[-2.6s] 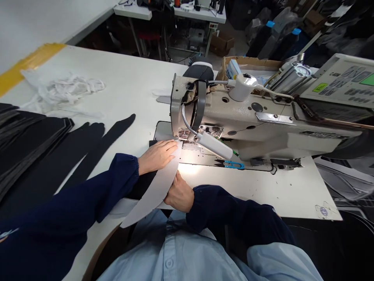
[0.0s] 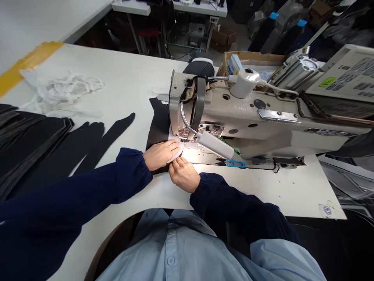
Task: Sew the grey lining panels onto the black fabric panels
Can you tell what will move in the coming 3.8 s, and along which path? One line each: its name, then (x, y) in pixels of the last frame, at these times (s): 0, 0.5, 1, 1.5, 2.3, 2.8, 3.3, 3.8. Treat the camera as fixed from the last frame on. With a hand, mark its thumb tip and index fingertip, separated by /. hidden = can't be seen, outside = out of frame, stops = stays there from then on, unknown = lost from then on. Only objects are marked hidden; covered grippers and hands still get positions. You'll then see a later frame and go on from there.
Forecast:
black fabric panel with sewn edge strip: (158, 131) (156, 125) (152, 121) (151, 118) (165, 138) (157, 149) hidden hidden
curved grey lining strip: (173, 140) (169, 124) (161, 105) (154, 102) (148, 108) (121, 130) hidden hidden
long black fabric strip: (103, 145) (103, 145) (103, 145) (103, 145) (103, 145) (94, 155) (85, 164) (130, 222)
left hand: (168, 155)/(180, 151) (174, 153)/(173, 154) (178, 151)/(178, 150) (176, 147)/(177, 146) (174, 118)/(172, 118) (145, 127)/(149, 128) unknown
right hand: (171, 167)/(170, 164) (167, 170)/(166, 167) (168, 168)/(167, 162) (172, 160)/(170, 153) (172, 160)/(170, 151) (140, 186)/(133, 180) (104, 167)/(98, 155) (152, 210)/(140, 201)

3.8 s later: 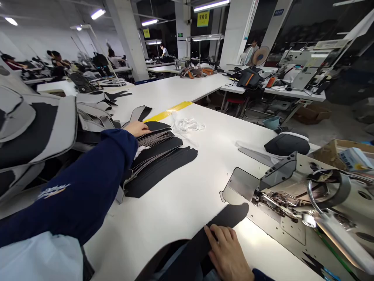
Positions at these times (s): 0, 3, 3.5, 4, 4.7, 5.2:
long black fabric strip: (202, 240) (255, 238) (271, 241) (272, 242) (288, 220) (295, 219)
wide grey and black lining panel: (153, 126) (228, 189) (229, 187) (227, 188) (235, 182) (244, 185)
left hand: (149, 130)/(145, 130) (237, 207)/(248, 208) (238, 205)/(250, 202) (244, 204)/(249, 197) (236, 193)/(241, 197) (236, 206)/(240, 209)
right hand: (208, 246)/(203, 227) (224, 219)/(221, 208) (228, 230)/(228, 215) (232, 242)/(233, 221) (233, 247)/(237, 223) (238, 238)/(235, 225)

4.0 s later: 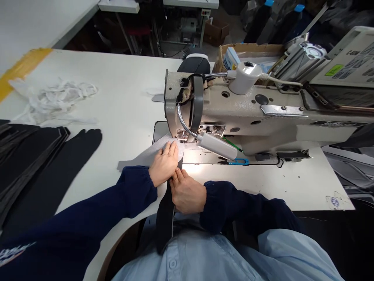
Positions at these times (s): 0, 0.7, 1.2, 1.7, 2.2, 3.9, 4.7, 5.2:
long black fabric strip: (166, 205) (175, 170) (179, 164) (181, 168) (181, 166) hidden (153, 223) (163, 179)
wide grey and black lining panel: (151, 155) (152, 145) (163, 142) (163, 139) (163, 134) (160, 112) (138, 220) (139, 202)
left hand: (172, 158)/(177, 148) (158, 155)/(167, 153) (163, 167)/(170, 165) (168, 169)/(179, 160) (168, 166)/(178, 168) (159, 134)/(170, 123) (139, 169)/(128, 180) outside
right hand: (171, 197)/(169, 178) (172, 200)/(172, 178) (174, 190)/(171, 180) (175, 196)/(169, 186) (167, 191)/(163, 180) (169, 165)/(166, 153) (157, 189)/(153, 189) (167, 186)/(155, 183)

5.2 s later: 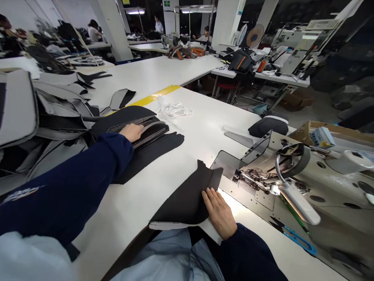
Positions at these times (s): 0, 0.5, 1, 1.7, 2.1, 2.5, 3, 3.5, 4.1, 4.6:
long black fabric strip: (209, 195) (226, 182) (227, 186) hidden hidden hidden hidden hidden hidden hidden
wide grey and black lining panel: (184, 199) (208, 167) (209, 168) (211, 168) (212, 169) (194, 194) (210, 175) (215, 165) (219, 161) (222, 156)
curved grey lining strip: (146, 131) (196, 200) (197, 202) (200, 204) (202, 203) (206, 204) (214, 205) (221, 191) (227, 182) (229, 174)
left hand: (145, 126)/(142, 129) (206, 181)/(213, 179) (226, 184)/(222, 185) (229, 184)/(230, 184) (232, 187)/(233, 184) (216, 186)/(228, 189) (211, 199)/(220, 201) (221, 189)/(229, 188) (218, 188)/(229, 190) (223, 180)/(232, 182)
right hand: (211, 203)/(201, 194) (205, 200)/(206, 192) (208, 204)/(206, 197) (208, 204)/(206, 195) (212, 204)/(209, 195) (215, 208)/(211, 205) (207, 220)/(203, 216) (217, 205)/(213, 207) (221, 198)/(217, 199) (224, 191)/(221, 188)

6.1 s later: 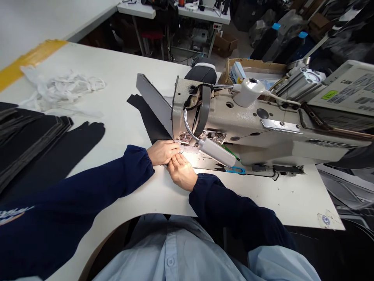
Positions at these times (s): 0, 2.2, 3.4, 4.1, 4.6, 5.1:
long black fabric strip: (64, 160) (64, 160) (128, 220) (125, 219) (130, 218) (133, 220)
wide grey and black lining panel: hidden outside (123, 158) (148, 154) stops
right hand: (169, 166)/(167, 160) (83, 184)/(74, 175) (146, 198)/(140, 185) (147, 186)/(145, 171) (150, 184)/(150, 174) (151, 184)/(149, 173)

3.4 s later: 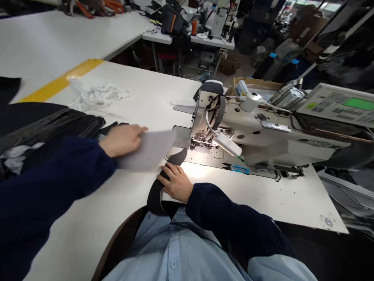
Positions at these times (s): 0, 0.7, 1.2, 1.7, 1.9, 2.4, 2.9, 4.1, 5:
long black fabric strip: (157, 191) (140, 199) (142, 201) (144, 202) (146, 202) (169, 196) (172, 196) (187, 165) (189, 166)
wide grey and black lining panel: (146, 150) (165, 149) (166, 149) (167, 149) (167, 149) (169, 148) (167, 146) (179, 139) (179, 134)
left hand: (134, 136)/(142, 129) (172, 161)/(181, 160) unknown
right hand: (160, 187)/(157, 176) (162, 177)/(160, 165) (165, 176)/(164, 168) (166, 176)/(164, 166) (167, 176)/(164, 170) (177, 182)/(176, 166) (183, 181)/(181, 164) (182, 177)/(180, 176) (179, 178)/(175, 172)

